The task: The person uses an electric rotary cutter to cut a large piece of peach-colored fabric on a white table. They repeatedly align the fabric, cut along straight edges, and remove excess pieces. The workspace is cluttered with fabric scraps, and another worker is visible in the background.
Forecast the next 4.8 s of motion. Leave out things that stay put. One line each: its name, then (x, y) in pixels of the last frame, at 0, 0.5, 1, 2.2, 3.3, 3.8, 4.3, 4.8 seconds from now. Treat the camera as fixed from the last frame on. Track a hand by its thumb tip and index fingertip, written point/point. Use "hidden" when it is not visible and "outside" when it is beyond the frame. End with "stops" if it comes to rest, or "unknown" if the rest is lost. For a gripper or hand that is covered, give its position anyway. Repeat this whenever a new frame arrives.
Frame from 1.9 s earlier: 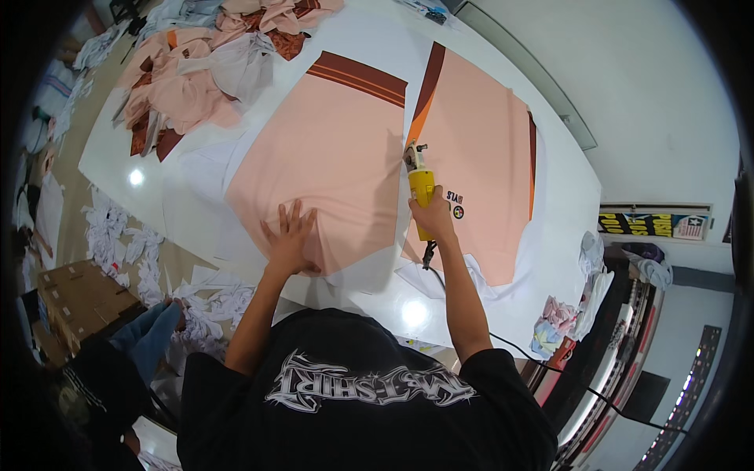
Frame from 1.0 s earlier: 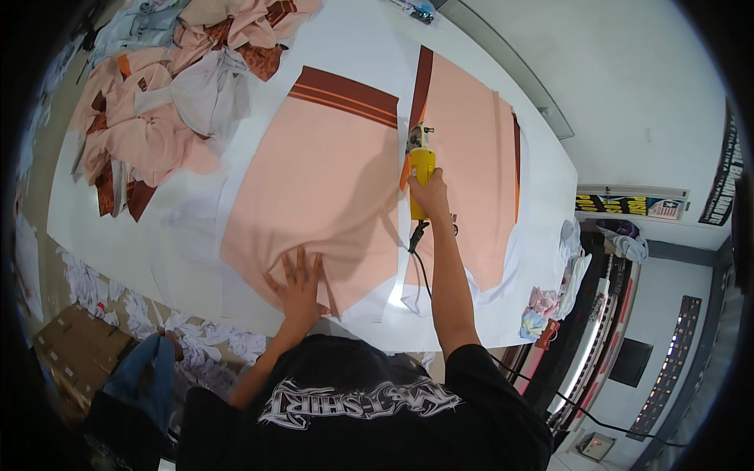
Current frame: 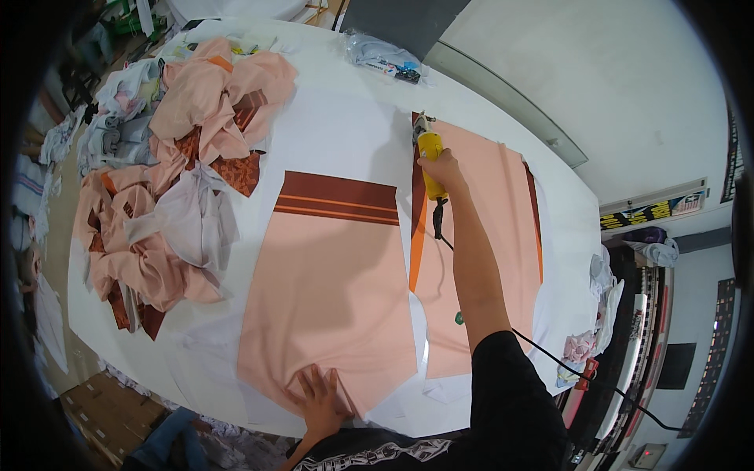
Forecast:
yellow electric rotary cutter: (430, 150) (428, 125) (505, 336) (527, 375) (476, 394) (439, 428) (441, 411) (450, 390)
peach shirt front panel with logos: (492, 235) (492, 235) (492, 235) (425, 265) (386, 322) (372, 335) stops
peach sleeve piece with striped brown cuff: (330, 294) (322, 297) (253, 305) (191, 305) stops
left hand: (350, 415)/(332, 371) (353, 396)/(331, 357) (231, 284)/(200, 263) (404, 190)/(386, 162) (362, 362)/(338, 313) (318, 391)/(301, 336) (321, 394)/(308, 338) (324, 395)/(310, 338)
right hand: (418, 160)/(442, 156) (418, 130)/(436, 134) (499, 343)/(503, 337) (522, 380)/(523, 377) (469, 409)/(479, 404) (431, 442)/(444, 436) (431, 423)/(445, 420) (440, 403)/(455, 399)

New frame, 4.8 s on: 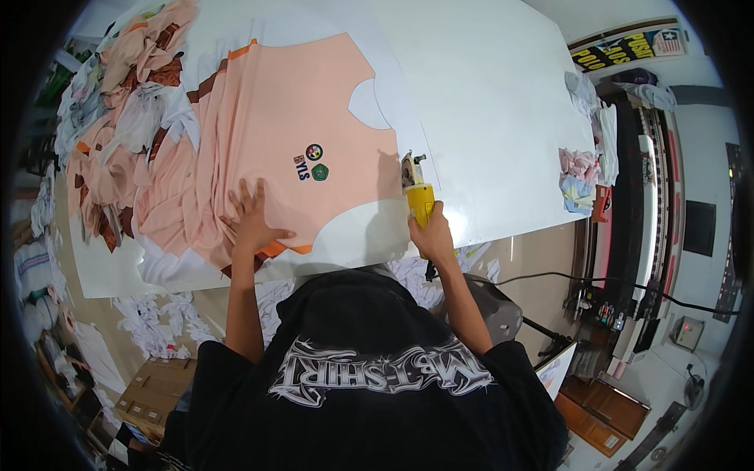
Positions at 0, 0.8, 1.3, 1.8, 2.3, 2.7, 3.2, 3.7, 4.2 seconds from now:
yellow electric rotary cutter: (419, 200) (414, 145) (428, 151) (417, 138) (403, 113) (399, 97) (408, 96) (396, 76) (370, 42)
peach shirt front panel with logos: (300, 141) (297, 134) (299, 138) (298, 136) (296, 134) (290, 135) (287, 134) (292, 133) (293, 126)
right hand: (412, 217)/(431, 212) (408, 161)/(426, 155) (432, 167)/(443, 155) (420, 155)/(433, 142) (401, 129)/(418, 121) (391, 110)/(412, 104) (404, 111)/(422, 101) (396, 91)/(412, 81) (370, 57)/(385, 46)

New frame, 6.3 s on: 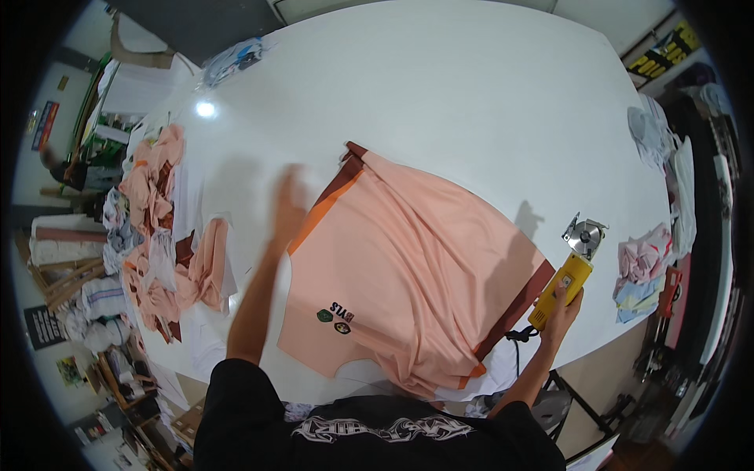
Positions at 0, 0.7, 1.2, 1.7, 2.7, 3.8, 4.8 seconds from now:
yellow electric rotary cutter: (567, 279) (532, 291) (440, 339) (390, 363) (370, 324) (340, 297) (366, 385)
peach shirt front panel with logos: (401, 271) (297, 154) (268, 214) (272, 233) (257, 247) (257, 243) (266, 248)
left hand: (291, 206)/(286, 185) (346, 209)/(305, 177) (291, 334)/(258, 289) (289, 338)/(259, 304) (283, 337)/(255, 314) stops
right hand: (557, 281)/(561, 277) (523, 303)/(529, 297) (438, 358)/(456, 341) (389, 379)/(405, 368) (372, 342)/(389, 327) (358, 313)/(355, 288) (368, 402)/(381, 389)

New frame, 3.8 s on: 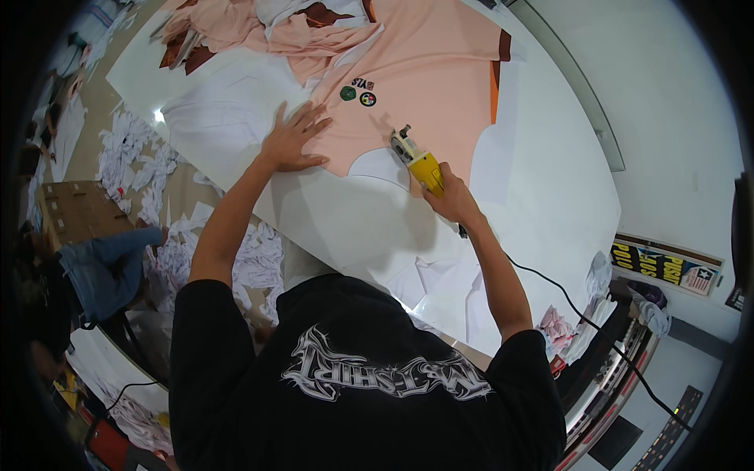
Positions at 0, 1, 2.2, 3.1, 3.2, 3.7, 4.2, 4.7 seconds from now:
yellow electric rotary cutter: (424, 171) (370, 254) (356, 201) (379, 191) (381, 190) (387, 186) (370, 253) (343, 263)
peach shirt front panel with logos: (418, 82) (415, 92) hidden (410, 89) (410, 88) (410, 87) (403, 88) (379, 71)
right hand: (428, 192)/(440, 176) (359, 272)/(381, 268) (336, 208)/(358, 219) (359, 190)/(378, 208) (361, 189)/(380, 207) (366, 184)/(384, 203) (352, 251)/(374, 270) (321, 265)/(342, 279)

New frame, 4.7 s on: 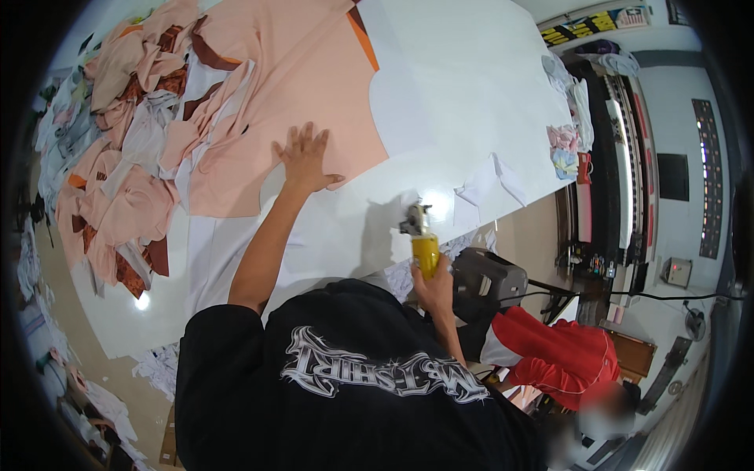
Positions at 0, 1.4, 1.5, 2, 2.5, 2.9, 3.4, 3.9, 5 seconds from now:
yellow electric rotary cutter: (424, 250) (460, 236) (459, 238) (420, 238) (386, 220) (385, 213) (377, 175) (378, 140) (400, 119)
left hand: (334, 177)/(323, 129) (357, 188)/(354, 160) (386, 201)/(389, 174) (350, 217)/(353, 193) unknown
right hand: (415, 266)/(433, 259) (455, 243)/(457, 242) (454, 245)/(456, 242) (417, 257)/(432, 246) (384, 239)/(401, 230) (380, 231)/(398, 223) (370, 190)/(390, 185) (366, 152)/(388, 151) (386, 126)/(411, 129)

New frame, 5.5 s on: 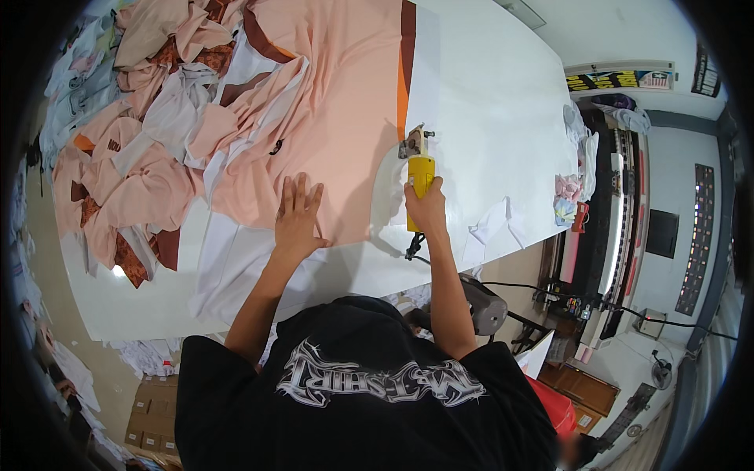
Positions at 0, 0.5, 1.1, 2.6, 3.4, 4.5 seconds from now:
yellow electric rotary cutter: (419, 175) (423, 144) (429, 88) (434, 47) (468, 215) (497, 225)
peach shirt front panel with logos: (332, 114) (333, 116) (334, 100) (327, 84) (372, 176) hidden
peach sleeve piece with striped brown cuff: (236, 118) (236, 118) (236, 118) (236, 118) (236, 118) (419, 208)
right hand: (408, 185)/(427, 186) (411, 152)/(430, 155) (418, 98)/(438, 100) (423, 51)/(437, 57) (462, 215)/(465, 215) (497, 228)/(496, 225)

